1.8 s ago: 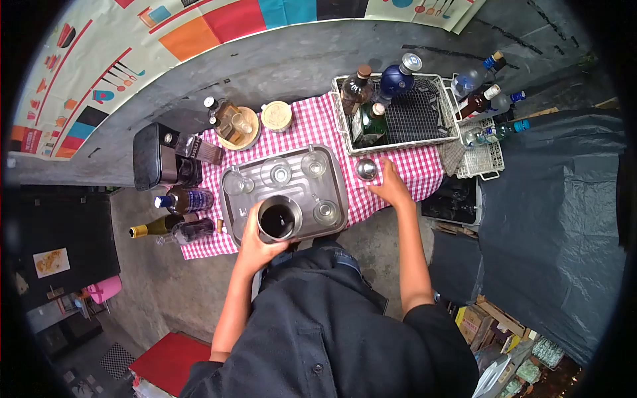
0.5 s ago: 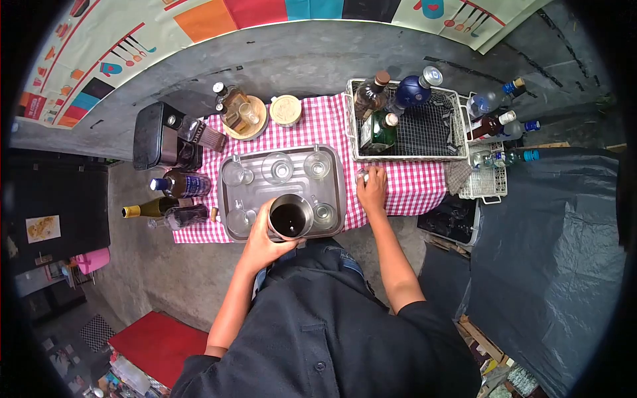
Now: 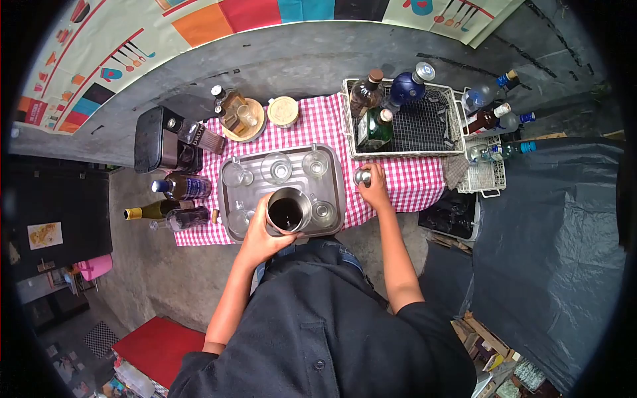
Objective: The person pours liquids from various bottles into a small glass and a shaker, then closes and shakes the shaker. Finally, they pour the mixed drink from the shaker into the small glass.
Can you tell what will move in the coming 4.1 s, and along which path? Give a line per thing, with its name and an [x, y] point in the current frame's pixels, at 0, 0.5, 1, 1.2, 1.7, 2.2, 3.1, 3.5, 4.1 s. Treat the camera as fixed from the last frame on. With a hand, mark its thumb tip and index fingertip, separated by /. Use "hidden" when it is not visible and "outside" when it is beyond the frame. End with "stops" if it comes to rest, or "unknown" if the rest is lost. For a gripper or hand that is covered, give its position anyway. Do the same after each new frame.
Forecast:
steel cocktail shaker cup: [288, 211] [291, 217] [307, 218] [303, 222] [290, 227] [259, 232] [181, 236] [170, 237] [154, 253]
steel shaker strainer lid: [362, 177] [360, 182] [347, 201] [330, 208] [295, 219] [263, 219] [190, 222] [177, 227] [161, 238]
small steel shaker cap: [365, 176] [372, 176] [369, 187] [352, 194] [315, 202] [283, 202] [203, 211] [187, 216] [166, 227]
left hand: [301, 234]/[283, 193] [306, 242]/[287, 199] [318, 243]/[301, 199] [317, 244]/[298, 198] [309, 242]/[286, 197] [287, 242]/[261, 197] [205, 252]/[188, 204] [188, 255]/[181, 209] [169, 272]/[184, 225]
right hand: [362, 179]/[365, 169] [362, 179]/[371, 174] [362, 209]/[362, 181] [346, 219]/[344, 188] [302, 225]/[309, 191] [270, 239]/[268, 190] [186, 248]/[182, 203] [174, 251]/[169, 208] [145, 273]/[138, 205]

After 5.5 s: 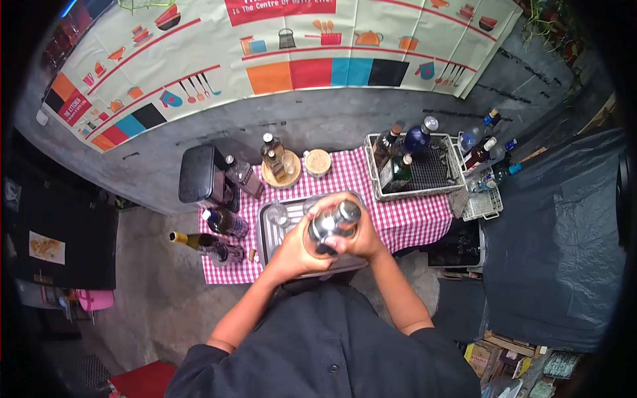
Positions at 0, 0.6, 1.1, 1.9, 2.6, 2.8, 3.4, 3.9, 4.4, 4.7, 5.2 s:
steel cocktail shaker cup: [320, 240] [355, 243] [375, 248] [374, 255] [366, 226] [362, 229] [369, 240] [366, 238] [354, 222] [358, 227] [354, 239]
steel shaker strainer lid: [333, 224] [359, 225] [362, 234] [358, 244] [357, 215] [348, 214] [353, 228] [345, 219] [327, 210] [333, 218] [336, 222]
small steel shaker cap: [347, 212] [363, 212] [351, 225] [343, 236] [345, 204] [334, 205] [339, 220] [329, 210] [308, 204] [316, 213] [320, 210]
left hand: [334, 258]/[321, 214] [370, 259]/[351, 210] [378, 280]/[334, 199] [387, 260]/[377, 224] [384, 233]/[342, 193] [373, 219]/[345, 195] [378, 240]/[364, 208] [376, 225]/[355, 197] [349, 204]/[325, 189] [367, 220]/[338, 192] [366, 233]/[350, 203]
right hand: [326, 245]/[322, 205] [372, 273]/[365, 193] [362, 273]/[368, 208] [346, 276]/[365, 218] [349, 241]/[373, 196] [342, 238]/[368, 200] [341, 254]/[371, 210] [346, 260]/[356, 198] [338, 244]/[346, 192] [335, 248]/[354, 199] [329, 257]/[346, 206]

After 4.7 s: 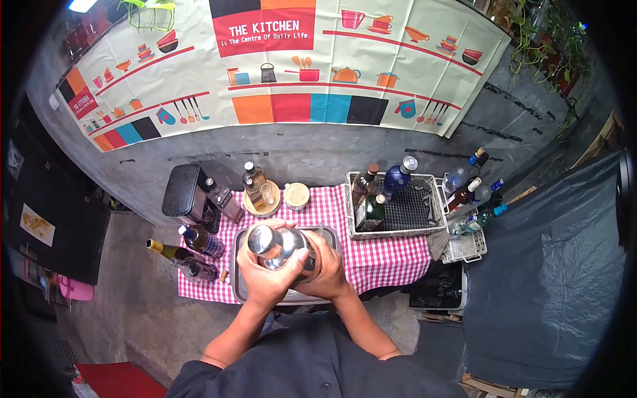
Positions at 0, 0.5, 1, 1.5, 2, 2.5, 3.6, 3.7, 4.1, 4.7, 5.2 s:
steel cocktail shaker cup: [302, 259] [298, 270] [290, 280] [279, 260] [230, 258] [193, 267] [231, 258] [236, 261] [261, 267] [292, 258] [281, 268]
steel shaker strainer lid: [278, 247] [281, 251] [274, 261] [270, 239] [218, 237] [184, 247] [229, 232] [235, 234] [265, 244] [305, 236] [289, 245]
small steel shaker cap: [262, 240] [267, 238] [263, 247] [265, 224] [208, 227] [176, 235] [228, 213] [234, 214] [269, 228] [313, 227] [295, 230]
left hand: [305, 253]/[281, 223] [303, 265]/[292, 234] [281, 284]/[288, 251] [280, 260]/[269, 211] [226, 249]/[223, 220] [175, 265]/[185, 233] [227, 260]/[226, 216] [232, 259]/[233, 215] [264, 270]/[265, 226] [277, 255]/[277, 244] [264, 263]/[281, 254]
right hand: [282, 277]/[302, 232] [277, 284]/[298, 239] [271, 301]/[285, 247] [262, 280]/[277, 232] [220, 268]/[244, 230] [188, 280]/[208, 239] [216, 275]/[241, 236] [229, 284]/[250, 240] [261, 280]/[279, 215] [307, 240]/[317, 224] [269, 277]/[301, 223]

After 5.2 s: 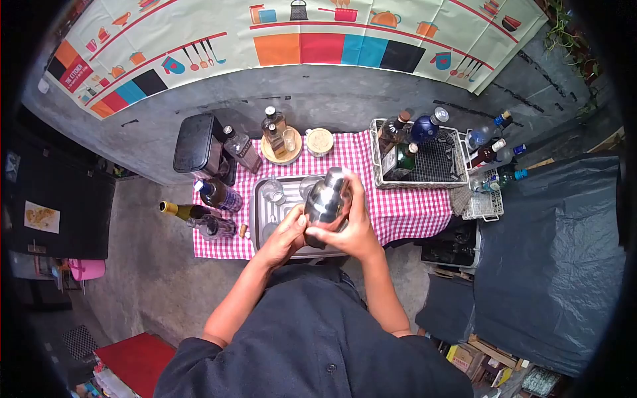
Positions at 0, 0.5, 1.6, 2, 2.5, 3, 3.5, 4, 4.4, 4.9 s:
steel cocktail shaker cup: [321, 221] [302, 219] [290, 217] [315, 211] [331, 218] [317, 216] [301, 224] [270, 226] [280, 230] [275, 233]
steel shaker strainer lid: [330, 195] [324, 197] [308, 205] [338, 196] [352, 201] [339, 197] [324, 206] [290, 216] [299, 217] [282, 222]
small steel shaker cap: [337, 178] [336, 186] [324, 197] [350, 187] [365, 191] [352, 188] [339, 197] [304, 208] [309, 210] [290, 215]
left hand: [302, 216]/[317, 205] [286, 221]/[294, 209] [269, 210]/[289, 206] [295, 212]/[308, 205] [311, 216]/[320, 212] [296, 218]/[305, 215] [280, 220]/[289, 220] [253, 222]/[265, 223] [255, 229]/[267, 221] [267, 210]/[286, 206]
right hand: [310, 232]/[348, 170] [310, 208]/[345, 186] [277, 221]/[327, 196] [307, 219]/[357, 190] [342, 207]/[369, 190] [315, 220]/[360, 186] [310, 215]/[349, 196] [263, 231]/[315, 206] [299, 217]/[322, 206] [259, 245]/[282, 214]

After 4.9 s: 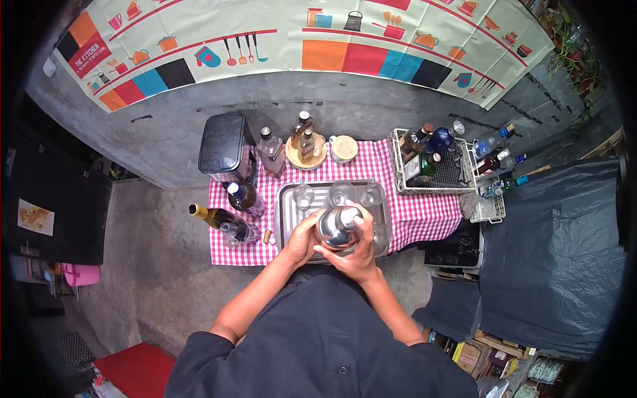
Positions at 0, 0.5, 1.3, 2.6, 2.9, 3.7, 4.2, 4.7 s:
steel cocktail shaker cup: [333, 235] [362, 226] [349, 227] [315, 229] [328, 223] [355, 212] [332, 231] [333, 223]
steel shaker strainer lid: [340, 224] [376, 212] [366, 206] [332, 216] [349, 205] [369, 198] [335, 220] [349, 209]
small steel shaker cap: [349, 217] [384, 206] [378, 195] [341, 209] [359, 196] [376, 192] [337, 212] [359, 201]
left hand: [320, 213]/[337, 209] [347, 223]/[352, 222] [325, 225]/[332, 228] [297, 228]/[303, 225] [308, 217]/[316, 219] [343, 216]/[345, 217] [319, 210]/[333, 210] [312, 219]/[322, 228]
right hand: [318, 248]/[355, 215] [382, 210]/[381, 198] [353, 224]/[384, 190] [335, 214]/[345, 206] [328, 219]/[368, 192] [369, 198]/[370, 190] [320, 242]/[351, 204] [349, 209]/[357, 200]

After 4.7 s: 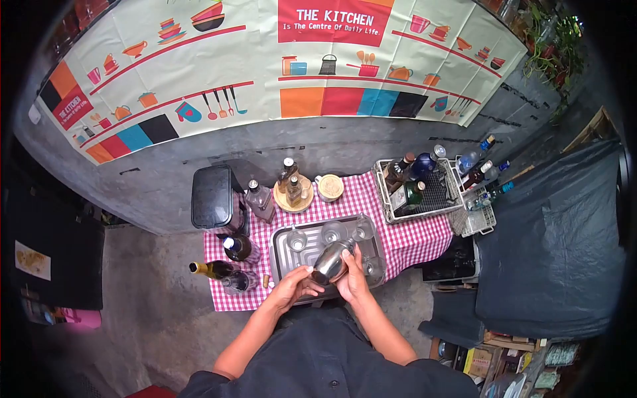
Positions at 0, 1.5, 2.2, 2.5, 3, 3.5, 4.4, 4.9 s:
steel cocktail shaker cup: [328, 267] [360, 267] [382, 278] [357, 287] [348, 276] [328, 303] [334, 281] [381, 267]
steel shaker strainer lid: [342, 252] [369, 252] [387, 268] [364, 278] [358, 268] [339, 298] [343, 271] [384, 254]
small steel shaker cap: [350, 244] [376, 243] [391, 261] [371, 272] [370, 257] [369, 257] [368, 256] [413, 249]
left hand: [308, 266]/[318, 273] [359, 294]/[356, 266] [387, 292]/[369, 259] [359, 298]/[347, 269] [358, 288]/[348, 248] [335, 327]/[344, 273] [345, 299]/[336, 255] [396, 278]/[372, 244]
right hand: [342, 253]/[349, 241] [355, 282]/[386, 240] [396, 273]/[397, 252] [373, 282]/[371, 264] [362, 260]/[369, 247] [346, 282]/[353, 276] [364, 270]/[364, 250] [409, 254]/[412, 245]

